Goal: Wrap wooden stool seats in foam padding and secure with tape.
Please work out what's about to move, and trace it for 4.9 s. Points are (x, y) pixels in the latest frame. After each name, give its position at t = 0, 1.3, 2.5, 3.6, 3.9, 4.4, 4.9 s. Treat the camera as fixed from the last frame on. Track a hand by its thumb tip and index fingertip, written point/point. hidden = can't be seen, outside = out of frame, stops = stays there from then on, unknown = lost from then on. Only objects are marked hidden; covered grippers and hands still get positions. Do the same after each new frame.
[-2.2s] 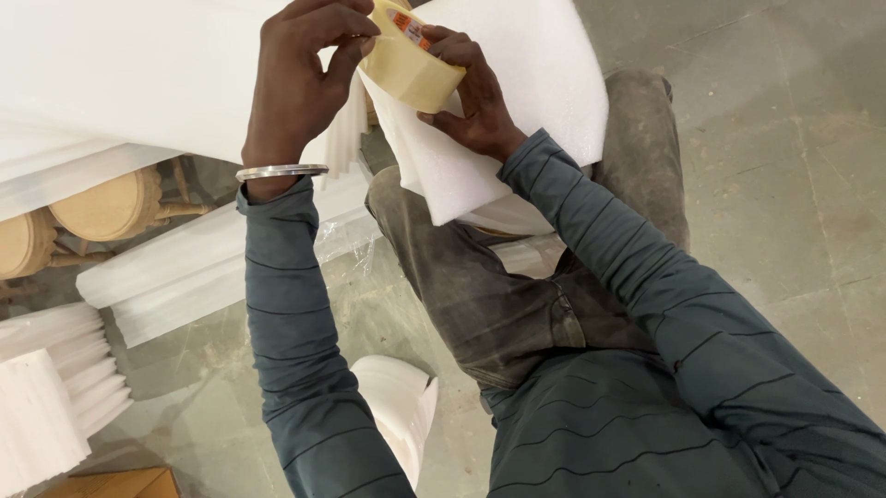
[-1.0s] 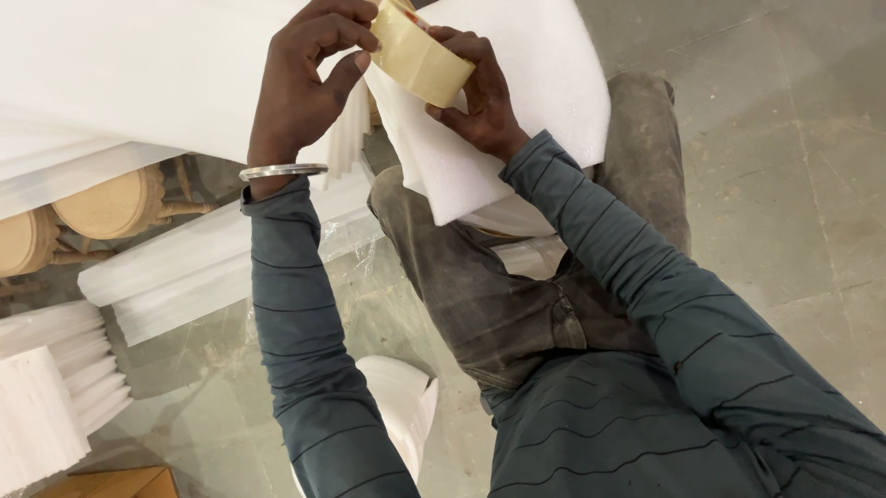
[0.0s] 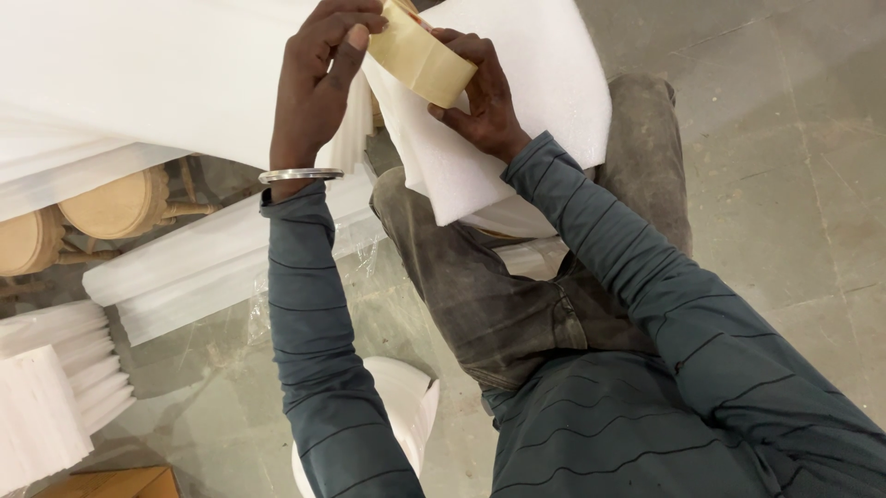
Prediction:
left hand: (365, 32)/(378, 26) (394, 42)/(378, 44) (386, 44)/(385, 8) (404, 65)/(390, 53) (400, 61)/(392, 54) (397, 50)/(381, 52) (376, 42)/(363, 35)

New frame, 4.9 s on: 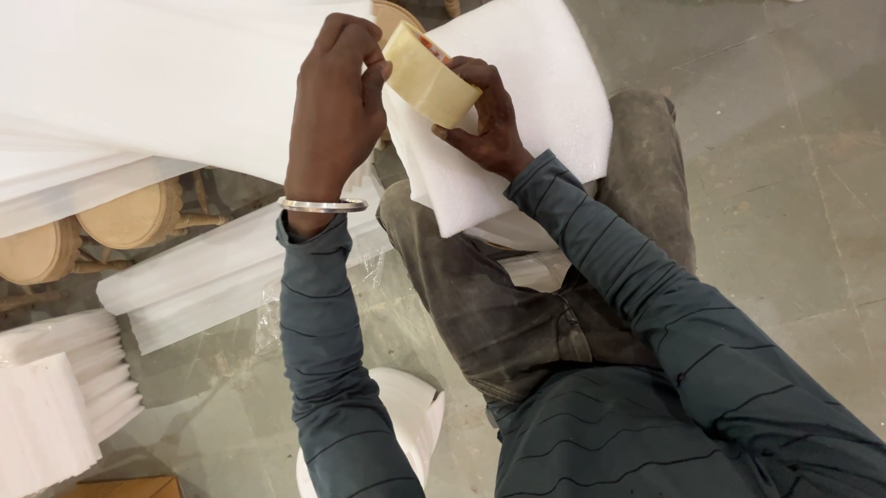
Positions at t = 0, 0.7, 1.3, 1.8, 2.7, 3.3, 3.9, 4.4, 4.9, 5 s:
clear packing tape roll: (431, 76) (431, 77) (434, 73) (443, 75) (476, 210) (487, 220) stops
foam-wrapped wooden stool: (504, 122) (504, 122) (504, 122) (504, 122) (504, 122) (504, 122) (498, 121) (499, 128) (493, 138) (493, 138)
left hand: (385, 62)/(373, 56) (400, 36)/(400, 34) (393, 53)/(382, 23) (420, 51)/(410, 27) (416, 39)/(405, 48) (419, 53)/(414, 50) (438, 71)/(426, 46) (407, 99)/(402, 75) (521, 301)/(517, 278) (542, 293)/(539, 263)
right hand: (436, 129)/(452, 81) (435, 129)/(452, 78) (437, 128)/(453, 78) (440, 127)/(466, 68) (468, 237)/(481, 153) (489, 233)/(485, 213) (488, 224)/(485, 209) (481, 214)/(479, 199) stops

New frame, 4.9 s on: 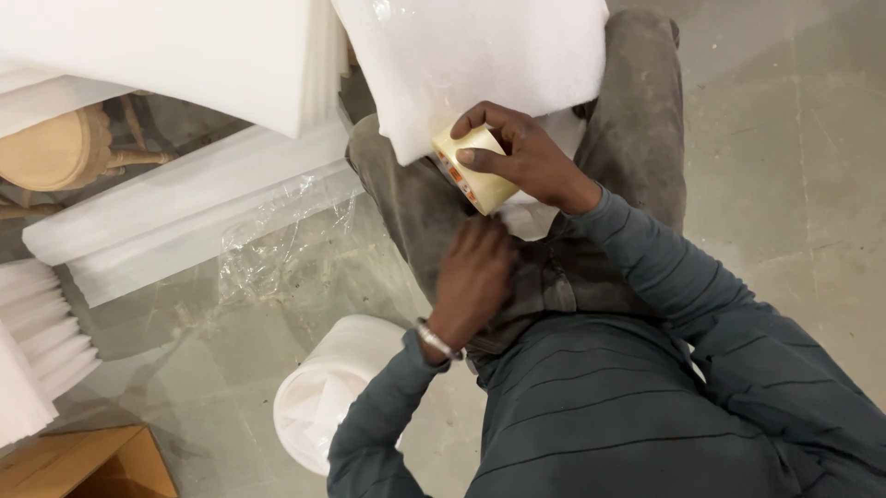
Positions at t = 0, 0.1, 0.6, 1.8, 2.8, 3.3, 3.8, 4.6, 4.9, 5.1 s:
clear packing tape roll: (473, 166) (473, 168) (473, 165) (473, 158) (484, 160) (476, 170) (485, 188) (446, 93) (453, 95) (455, 97)
foam-wrapped wooden stool: (478, 66) (478, 66) (471, 68) (464, 74) (465, 83) (462, 82) (481, 79) stops
left hand: (502, 253)/(499, 229) (524, 245)/(521, 213) (503, 181)/(504, 167) (479, 164)/(448, 132) (453, 152)/(444, 137) (449, 155)/(440, 147) (481, 168)/(453, 149) (441, 124)/(423, 116) (434, 154)/(378, 140) (425, 166)/(402, 165)
right hand: (462, 156)/(459, 139) (460, 156)/(458, 139) (456, 150)/(454, 134) (458, 148)/(453, 123) (475, 172)/(470, 144) (466, 196)/(462, 163) (480, 223)/(475, 187) (441, 88)/(427, 55) (451, 98)/(439, 66) (451, 102)/(438, 67)

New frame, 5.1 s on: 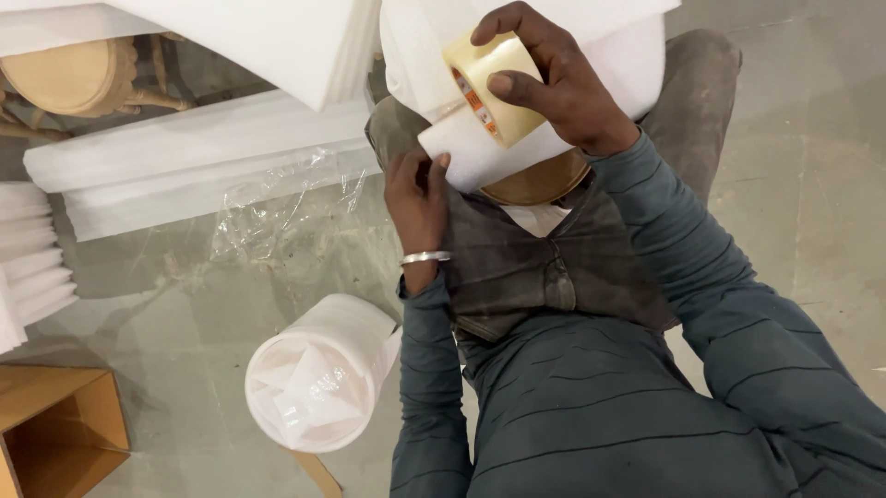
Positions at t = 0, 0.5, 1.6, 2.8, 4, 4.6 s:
clear packing tape roll: (494, 86) (483, 85) (501, 185) (507, 199) (529, 207) (532, 211)
foam-wrapped wooden stool: (522, 80) (522, 77) (509, 75) (510, 75) (529, 72) (528, 61)
left hand: (447, 154)/(424, 149) (454, 119)/(437, 137) (451, 110)/(430, 142) (452, 109)/(428, 142) outside (512, 167)/(529, 138)
right hand: (490, 89)/(483, 53) (468, 84)/(457, 42) (490, 199)/(489, 190) (489, 203)/(493, 190) (496, 183)/(498, 185) (507, 181)/(507, 171)

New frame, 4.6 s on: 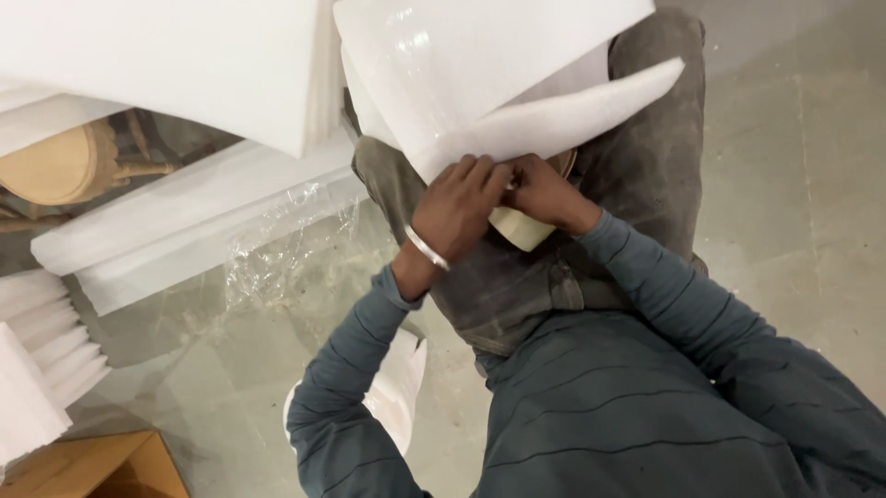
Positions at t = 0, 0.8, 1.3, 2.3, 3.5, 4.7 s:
clear packing tape roll: (521, 220) (518, 214) (513, 220) (636, 146) (669, 17) (647, 1)
foam-wrapped wooden stool: (482, 83) (467, 78) (460, 82) (463, 77) (470, 59) (479, 57)
left hand: (489, 188)/(499, 157) (508, 181)/(503, 184) (506, 175)/(500, 178) (552, 114)/(529, 51) (517, 42)/outside (560, 68)/outside
right hand: (489, 196)/(488, 185) (501, 191)/(503, 178) (509, 185)/(501, 177) (661, 172)/(647, 166) (697, 35)/(678, 21) outside/(664, 6)

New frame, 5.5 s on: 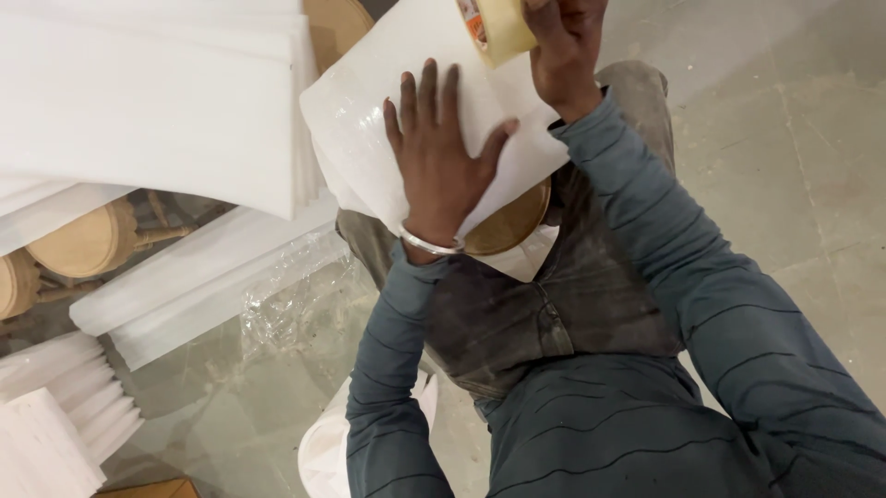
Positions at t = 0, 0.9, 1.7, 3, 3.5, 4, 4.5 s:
clear packing tape roll: (496, 25) (561, 148) (562, 141) (557, 143) (559, 141) stops
foam-wrapped wooden stool: (436, 122) hidden (447, 93) (446, 103) (444, 106) (443, 105) (452, 99)
right hand: (533, 13)/(521, 11) (552, 187)/(558, 119) (558, 167)/(562, 116) (558, 181)/(560, 132) (559, 164)/(556, 133) (559, 167)/(560, 127) (572, 64)/(584, 8)

